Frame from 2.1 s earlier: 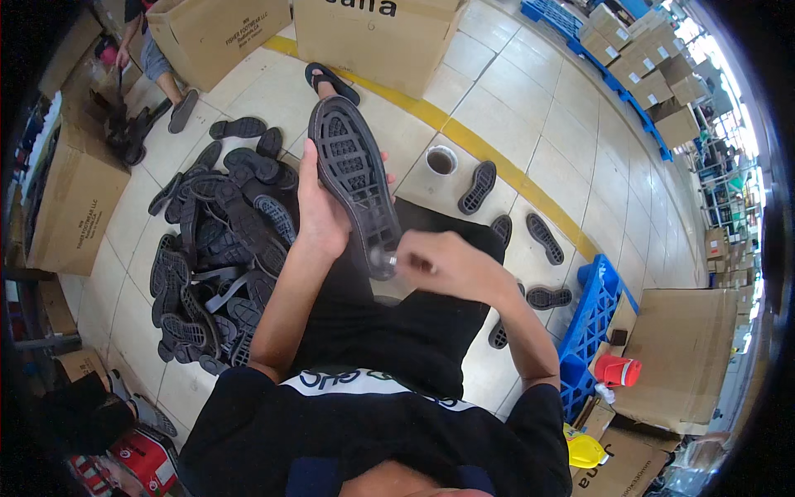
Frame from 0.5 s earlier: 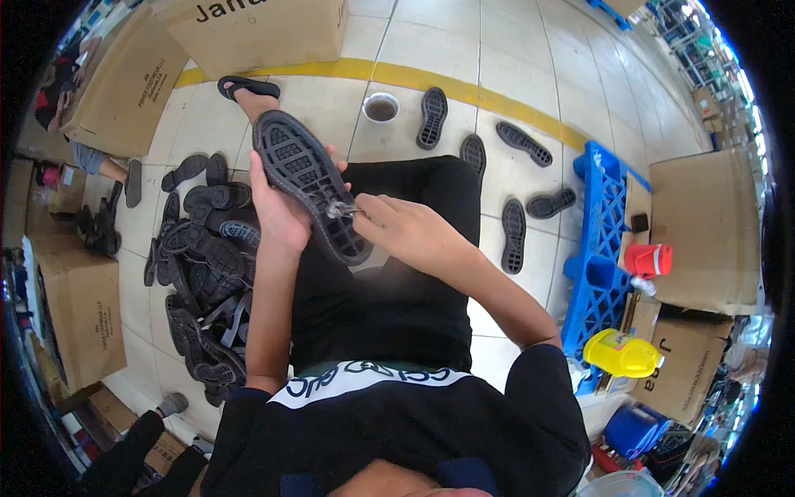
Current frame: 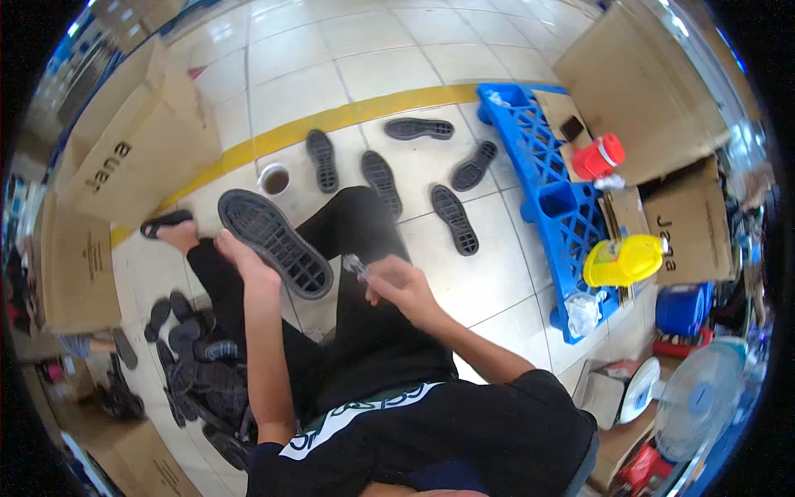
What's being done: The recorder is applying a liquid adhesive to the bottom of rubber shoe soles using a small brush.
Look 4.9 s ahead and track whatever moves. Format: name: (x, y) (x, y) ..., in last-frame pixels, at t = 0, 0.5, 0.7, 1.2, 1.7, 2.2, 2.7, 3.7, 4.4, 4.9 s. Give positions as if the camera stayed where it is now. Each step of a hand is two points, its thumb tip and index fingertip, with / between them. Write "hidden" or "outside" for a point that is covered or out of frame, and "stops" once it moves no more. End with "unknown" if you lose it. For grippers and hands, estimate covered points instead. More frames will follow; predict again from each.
small adhesive brush: (359, 270) (375, 281) (375, 280) (420, 229) (457, 212) (459, 147) (391, 162) (440, 181) (401, 201) (418, 190)
black rubber shoe sole: (275, 242) (421, 153) (428, 185) (428, 185) (441, 195) (422, 169) (398, 194) (398, 194) (413, 193) (422, 185)
black rubber shoe sole: hidden hidden hidden hidden hidden hidden hidden (266, 435) (224, 390) (237, 384)
left hand: (219, 226)/(253, 204) (345, 171)/(360, 180) (258, 271)/(263, 252) (267, 424)/(262, 428) (265, 425)/(262, 431) (267, 424)/(263, 431) (272, 421)/(272, 432) (272, 447)/(273, 438) (241, 411)/(232, 392) (251, 407)/(238, 384)
right hand: (373, 280)/(370, 279) (388, 287)/(383, 288) (391, 283)/(386, 285) (432, 239)/(427, 239) (457, 214)/(456, 212) (462, 155)/(460, 152) (404, 168)/(397, 167) (443, 184)/(441, 184) (406, 202)/(404, 204) (422, 193)/(420, 194)

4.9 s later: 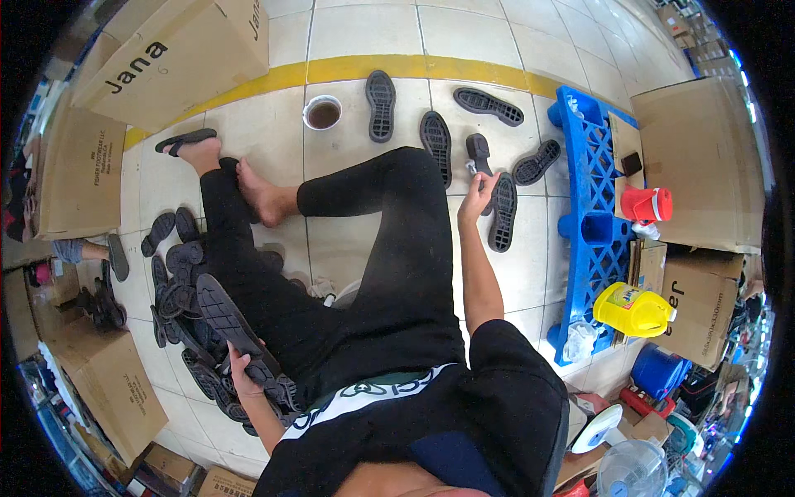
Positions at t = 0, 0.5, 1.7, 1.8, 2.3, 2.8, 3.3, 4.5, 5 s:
small adhesive brush: (473, 170) (543, 175) (344, 105) (348, 105) (359, 107) (364, 97) (337, 105) (277, 165) (258, 230)
black rubber shoe sole: (481, 168) (505, 159) stops
black rubber shoe sole: (236, 328) (230, 321) (291, 197) (291, 197) (285, 201) (287, 201) (286, 192) (281, 227) (269, 229)
left hand: (247, 357)/(236, 327) (240, 346)/(236, 311) (270, 192)/(303, 187) (271, 192)/(304, 188) (261, 198)/(303, 183) (263, 197)/(303, 183) (271, 192)/(294, 183) (260, 238)/(282, 207) (234, 243)/(268, 214)
right hand: (477, 174)/(474, 174) (544, 183)/(540, 180) (344, 101)/(349, 100) (349, 100)/(354, 99) (364, 101)/(367, 103) (369, 95)/(371, 98) (345, 97)/(350, 97) (296, 156)/(291, 163) (271, 227)/(272, 223)

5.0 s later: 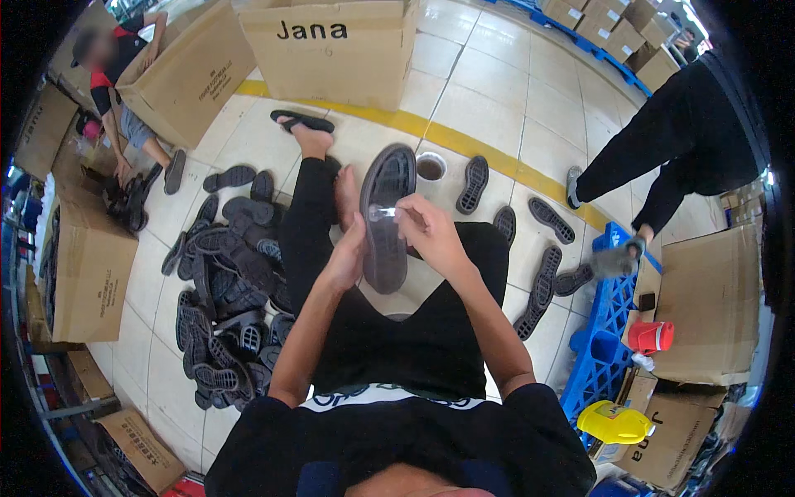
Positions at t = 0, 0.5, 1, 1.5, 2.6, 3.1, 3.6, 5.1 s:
small adhesive brush: (386, 212) (405, 261) (414, 137) (422, 132) (369, 216) (373, 255) (362, 220) (568, 381)
black rubber shoe sole: (388, 219) (369, 181) (395, 210) (396, 212) (355, 186) (344, 180) (346, 183) (537, 274)
left hand: (356, 212)/(390, 209) (327, 174)/(379, 162) (349, 201)/(410, 195) (351, 205)/(410, 198) (304, 185)/(360, 168) (294, 181)/(350, 161) (294, 179)/(350, 160) (519, 250)/(515, 260)
right hand: (400, 216)/(400, 214) (422, 270)/(424, 262) (435, 165)/(435, 148) (440, 162)/(443, 144) (392, 235)/(385, 219) (403, 276)/(385, 263) (394, 248)/(385, 238) (567, 388)/(566, 384)

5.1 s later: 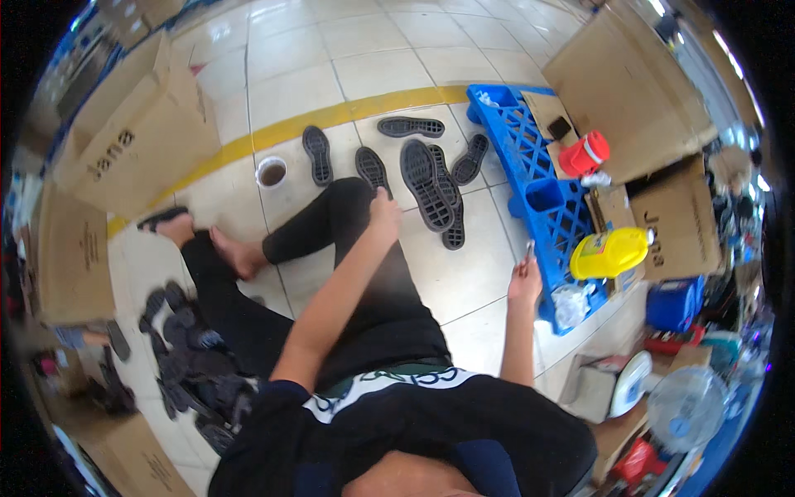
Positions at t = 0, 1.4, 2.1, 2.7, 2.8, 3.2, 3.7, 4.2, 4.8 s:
small adhesive brush: (529, 252) (314, 212) (328, 199) (323, 208) (322, 208) (322, 208) (308, 174) (286, 174) (290, 170)
black rubber shoe sole: (426, 184) (412, 201) stops
black rubber shoe sole: hidden (267, 437) (255, 340) (180, 291) (152, 315) (281, 301) (253, 233) stops
left hand: (381, 182)/(391, 191) (264, 425)/(254, 428) (245, 335)/(244, 323) (151, 347)/(118, 322) (104, 362)/(70, 361) (239, 281)/(261, 273) (263, 245)/(265, 237) (246, 243)/(242, 239) (250, 241)/(247, 238)
right hand: (533, 259)/(529, 256) (329, 217)/(316, 217) (340, 204)/(325, 205) (336, 210)/(326, 211) (336, 210)/(326, 211) (335, 211)/(325, 212) (322, 174)/(317, 176) (287, 172)/(290, 170) (289, 166)/(294, 165)

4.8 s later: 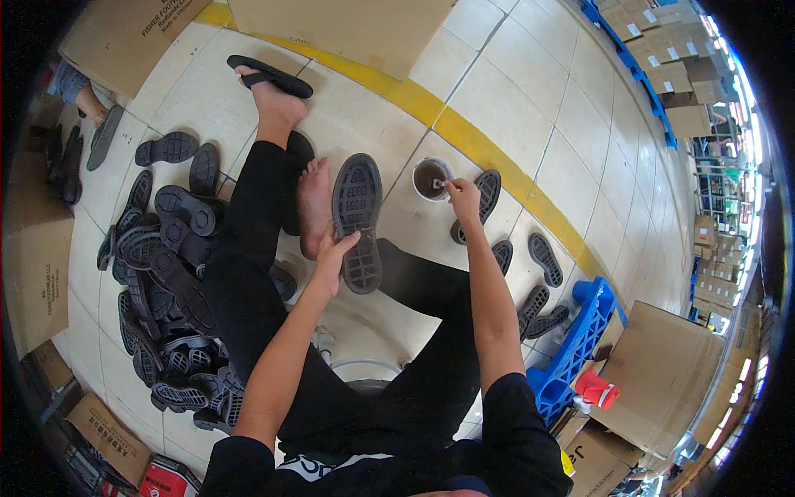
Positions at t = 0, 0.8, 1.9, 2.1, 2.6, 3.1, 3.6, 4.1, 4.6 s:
small adhesive brush: (442, 184) (459, 183) (471, 161) (460, 211) (491, 346) (496, 342) (408, 416) (463, 413) (510, 365)
black rubber shoe sole: (358, 222) (359, 223) (365, 222) (388, 251) (429, 342) (435, 365) (409, 355) (392, 364) (414, 397)
left hand: (358, 235)/(352, 218) (358, 234)/(353, 218) (360, 229)/(370, 225) (364, 239)/(401, 249) (399, 357)/(436, 334) (407, 396)/(433, 343) (363, 360)/(411, 343) (335, 374)/(413, 355) (367, 415)/(428, 381)
right hand: (446, 182)/(449, 183) (470, 182)/(469, 185) (474, 168)/(472, 171) (477, 217)/(472, 219) (510, 357)/(492, 361) (507, 351)/(490, 354) (425, 422)/(433, 413) (470, 426)/(479, 418) (511, 377)/(527, 384)

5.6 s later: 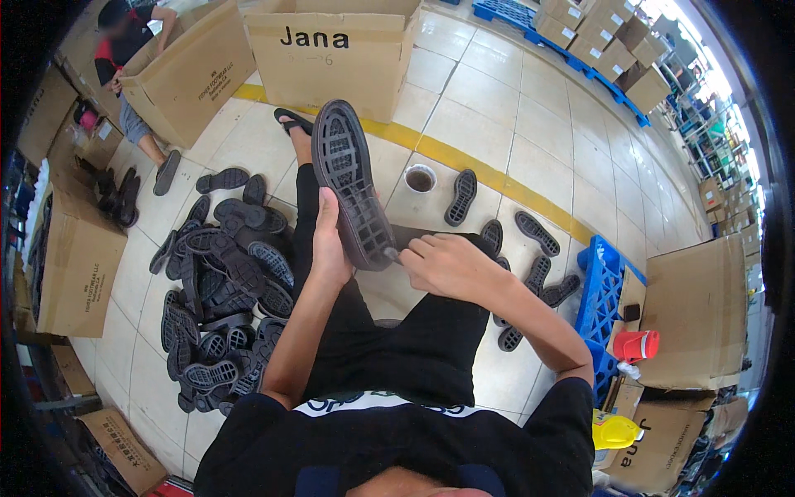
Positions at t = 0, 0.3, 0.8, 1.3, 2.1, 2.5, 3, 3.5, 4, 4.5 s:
small adhesive brush: (395, 255) (381, 226) (367, 214) (377, 197) (392, 272) (523, 314) (432, 445) (430, 389) (425, 307) (417, 208)
black rubber shoe sole: (352, 185) (359, 190) (362, 191) (361, 192) (359, 194) (460, 262) (512, 390) (512, 390) hidden hidden
black rubber shoe sole: hidden hidden hidden hidden hidden hidden hidden hidden (229, 345) (200, 311)
right hand: (414, 267)/(418, 258) (399, 242)/(401, 230) (397, 245)/(381, 229) (403, 232)/(392, 218) (411, 293)/(403, 280) (522, 324)/(520, 316) (438, 448)/(434, 449) (450, 414)/(447, 417) (513, 284)/(516, 287) (428, 206)/(425, 209)

